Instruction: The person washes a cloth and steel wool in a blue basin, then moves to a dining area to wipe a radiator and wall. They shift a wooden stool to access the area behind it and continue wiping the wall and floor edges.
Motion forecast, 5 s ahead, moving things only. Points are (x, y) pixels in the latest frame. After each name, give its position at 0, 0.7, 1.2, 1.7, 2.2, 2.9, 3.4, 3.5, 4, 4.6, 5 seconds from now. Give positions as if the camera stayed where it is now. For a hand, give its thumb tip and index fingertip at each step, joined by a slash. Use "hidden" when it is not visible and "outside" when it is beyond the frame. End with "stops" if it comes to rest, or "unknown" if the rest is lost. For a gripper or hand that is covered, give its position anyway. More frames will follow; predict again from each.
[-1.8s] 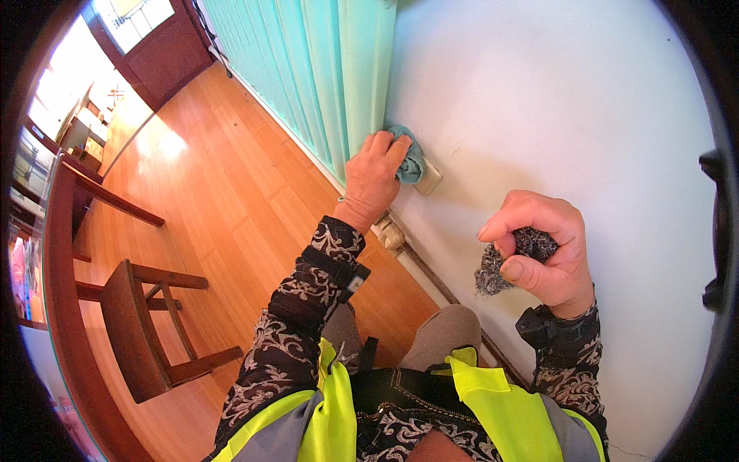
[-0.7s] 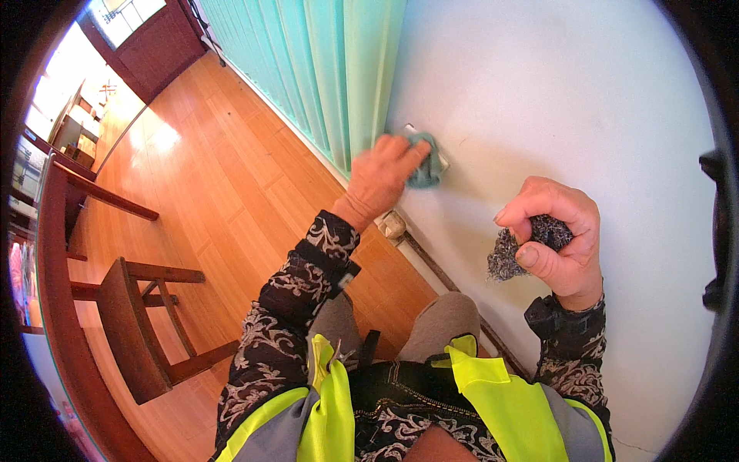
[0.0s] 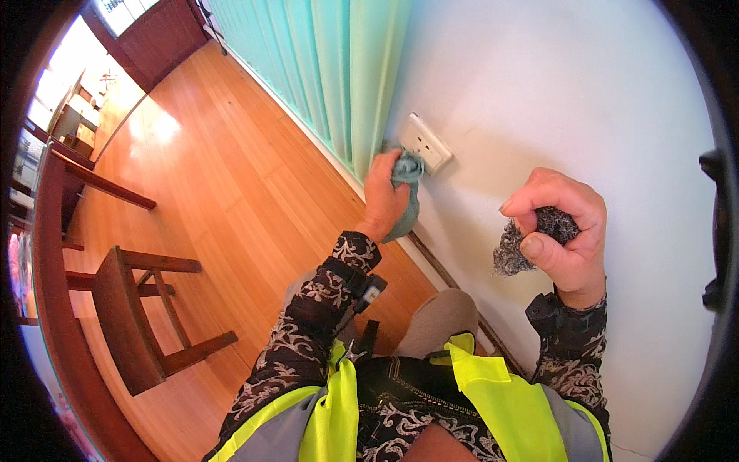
teal cleaning cloth: (408, 179) (419, 181) (401, 163) (435, 176) (423, 183) (447, 175) (330, 177) (343, 188) (405, 219) (395, 230) (394, 220)
left hand: (400, 177)/(397, 148) (418, 179)/(411, 164) (409, 161)/(400, 148) (427, 175)/(422, 159) (432, 178)/(425, 161) (441, 174)/(435, 167) (344, 181)/(331, 172) (362, 193)/(352, 176) (388, 212)/(394, 205) (381, 228)/(383, 216) (382, 210)/(379, 212)
right hand: (517, 248)/(513, 211) (517, 242)/(517, 206) (520, 235)/(520, 206) (518, 240)/(522, 206) (517, 238)/(521, 203) (519, 232)/(522, 199) (531, 229)/(534, 192) (532, 227)/(534, 190) (530, 230)/(537, 196) (532, 218)/(539, 185) (530, 222)/(535, 189)

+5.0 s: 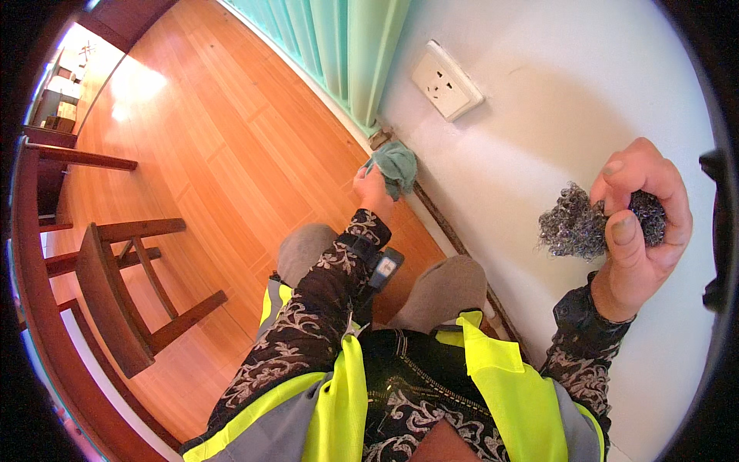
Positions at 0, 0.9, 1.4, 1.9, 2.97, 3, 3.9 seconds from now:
teal cleaning cloth: (395, 166) (364, 181) (380, 146) (353, 147) (360, 163) (359, 167) (390, 195)
steel wool scourer: (593, 222) (583, 216) (576, 221) (594, 221) (584, 212) stops
left hand: (382, 155)/(378, 157) (352, 167)/(361, 169) (399, 151)/(374, 158) (366, 155)/(356, 144) (396, 185)/(399, 179) (394, 185)/(400, 178) (399, 190)/(405, 181)
right hand: (607, 223)/(607, 170) (594, 217)/(598, 176) (593, 234)/(604, 194) (605, 214)/(602, 167) (585, 204)/(590, 162) (583, 204)/(589, 163) (585, 201)/(593, 168)

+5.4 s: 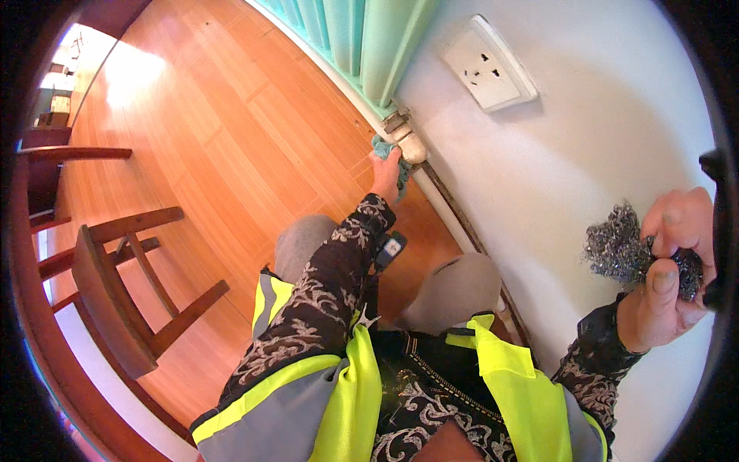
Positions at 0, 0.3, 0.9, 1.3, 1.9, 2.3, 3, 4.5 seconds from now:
teal cleaning cloth: (393, 159) (381, 140) (387, 147) (385, 136) (390, 148) (380, 168) (401, 177) (371, 216)
steel wool scourer: (633, 252) (629, 249) (626, 248) (618, 242) (620, 237) (624, 238) (619, 232) (628, 235)
left hand: (397, 150)/(387, 149) (396, 141)/(387, 138) (398, 143)/(391, 139) (398, 162)/(389, 147) (399, 148)/(393, 147) (391, 165)/(384, 156) (420, 176)/(403, 168) (396, 196)/(398, 188)
right hand: (643, 273)/(659, 240) (641, 301)/(667, 252) (638, 292)/(662, 240) (638, 283)/(657, 229) (641, 270)/(662, 221) (648, 258)/(665, 216) (638, 224)/(651, 188) (618, 206)/(626, 184)

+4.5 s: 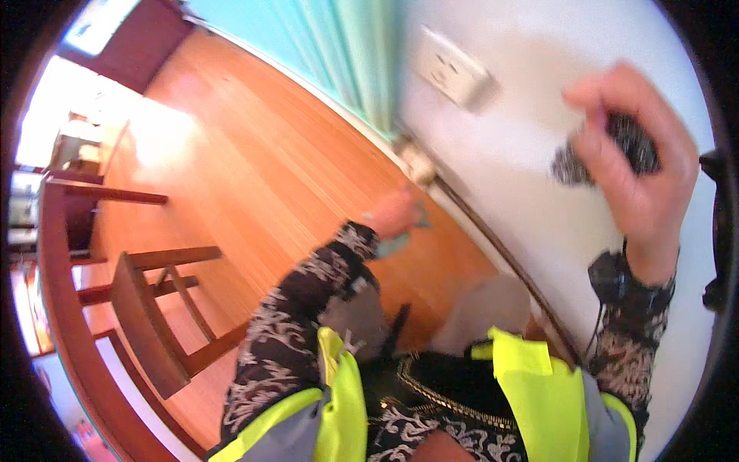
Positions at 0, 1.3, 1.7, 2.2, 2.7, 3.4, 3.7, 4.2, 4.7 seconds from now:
teal cleaning cloth: (396, 237) (402, 230) (414, 183) (416, 195) (413, 185) (415, 210) (422, 204) (421, 200) (419, 196)
steel wool scourer: (605, 152) (432, 234) (434, 209) (434, 213) (433, 216) hidden hidden hidden hidden
left hand: (417, 215)/(418, 207) (401, 226)/(406, 199) (403, 197)/(396, 183) (406, 199)/(406, 181) (418, 211)/(410, 179) (363, 231)/(365, 213) (311, 270)/(309, 255) (315, 265)/(315, 255) (315, 259)/(318, 251)
right hand: (584, 129)/(579, 103) (417, 211)/(413, 207) (430, 186)/(433, 163) (430, 200)/(423, 178) (419, 187)/(420, 165) (422, 177)/(429, 167) (437, 174)/(440, 162) (436, 171)/(436, 155) (436, 166)/(437, 151)

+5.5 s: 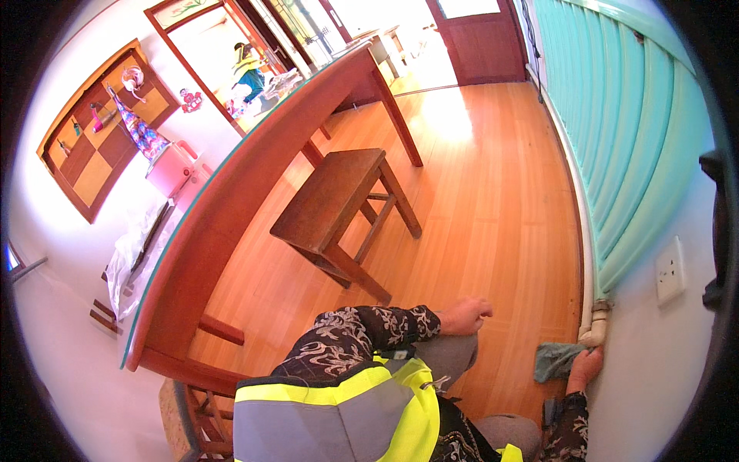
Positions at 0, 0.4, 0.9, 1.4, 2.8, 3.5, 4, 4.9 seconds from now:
teal cleaning cloth: (555, 360) (553, 362) (493, 326) (486, 329) (577, 349) (570, 338) (572, 379) (567, 393)
steel wool scourer: hidden (552, 381) (553, 395) (581, 359) hidden hidden hidden (590, 374)
left hand: (479, 319)/(486, 315) (502, 344)/(520, 317) (477, 325)/(494, 311) (469, 332)/(480, 322) (586, 329)/(583, 335) (575, 346)/(577, 342) (567, 394)/(563, 395) (590, 365)/(589, 376)
right hand: (588, 353)/(596, 343) (559, 355)/(560, 344) (567, 375)/(570, 366) (575, 374)/(576, 367) unknown

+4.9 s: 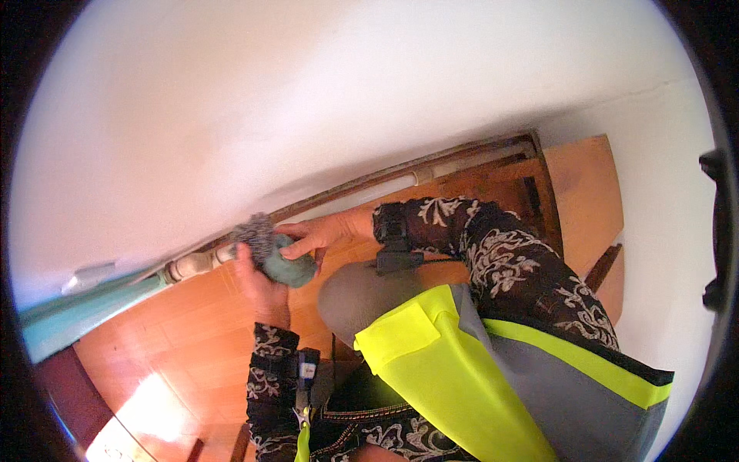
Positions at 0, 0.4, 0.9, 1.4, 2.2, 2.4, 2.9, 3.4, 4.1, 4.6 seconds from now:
teal cleaning cloth: (290, 263) (330, 228) (285, 210) (242, 211) (243, 200) (241, 198) (244, 199) (274, 221) (425, 299) (450, 261)
steel wool scourer: (255, 237) (323, 260) (251, 242) (214, 243) (223, 231) (223, 229) (227, 231) (246, 247) (390, 322) (431, 267)
plain wooden stool: (607, 291) (607, 291) (607, 291) (564, 277) (555, 314) (554, 317) (573, 331) stops
left hand: (245, 250)/(259, 234) (319, 261)/(314, 247) (244, 228)/(238, 213) (205, 230)/(200, 220) (215, 217)/(210, 205) (213, 219)/(207, 208) (222, 222)/(216, 211) (246, 230)/(240, 214) (393, 304)/(401, 296) (444, 251)/(446, 244)
right hand: (286, 259)/(268, 248) (322, 225)/(308, 213) (460, 276)/(464, 267) (577, 306)/(565, 304) (555, 358)/(550, 353) (560, 347)/(559, 349) (555, 193)/(540, 192) (533, 193)/(527, 191) (467, 248)/(474, 247) (493, 382)/(532, 369)

